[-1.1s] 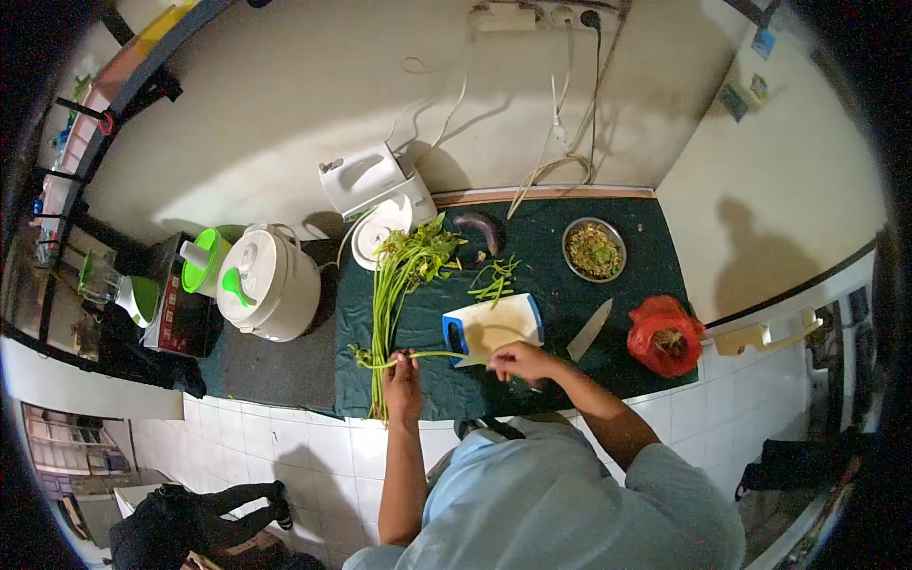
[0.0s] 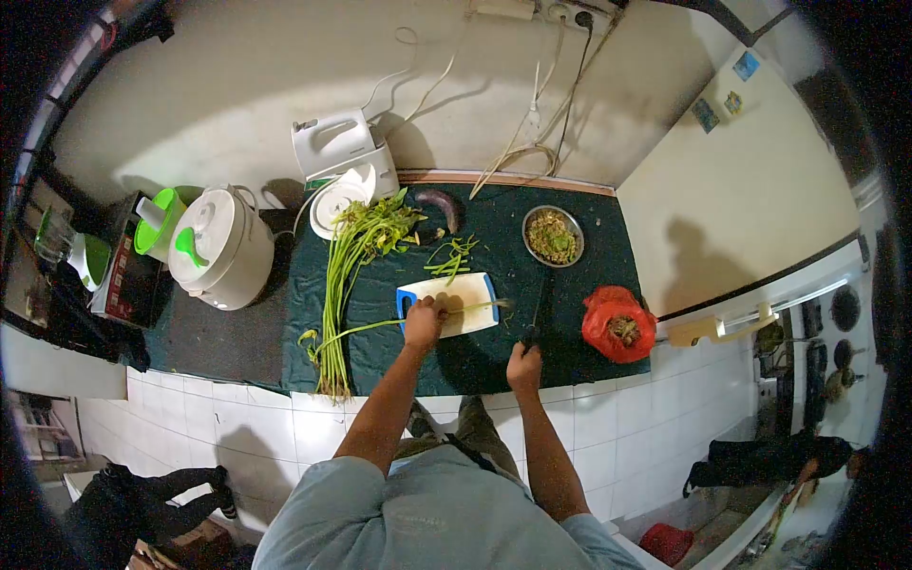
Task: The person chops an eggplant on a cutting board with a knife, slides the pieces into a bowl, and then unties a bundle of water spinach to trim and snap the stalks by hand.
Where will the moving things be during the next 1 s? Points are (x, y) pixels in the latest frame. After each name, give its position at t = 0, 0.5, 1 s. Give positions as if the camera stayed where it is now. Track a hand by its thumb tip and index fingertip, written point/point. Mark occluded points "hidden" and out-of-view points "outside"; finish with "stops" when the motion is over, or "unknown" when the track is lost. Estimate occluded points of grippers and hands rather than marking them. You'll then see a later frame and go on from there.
kitchen knife: (536, 316) (494, 330) (490, 305)
right hand: (519, 343)/(529, 345) (485, 359)/(496, 364) (483, 336)/(494, 339)

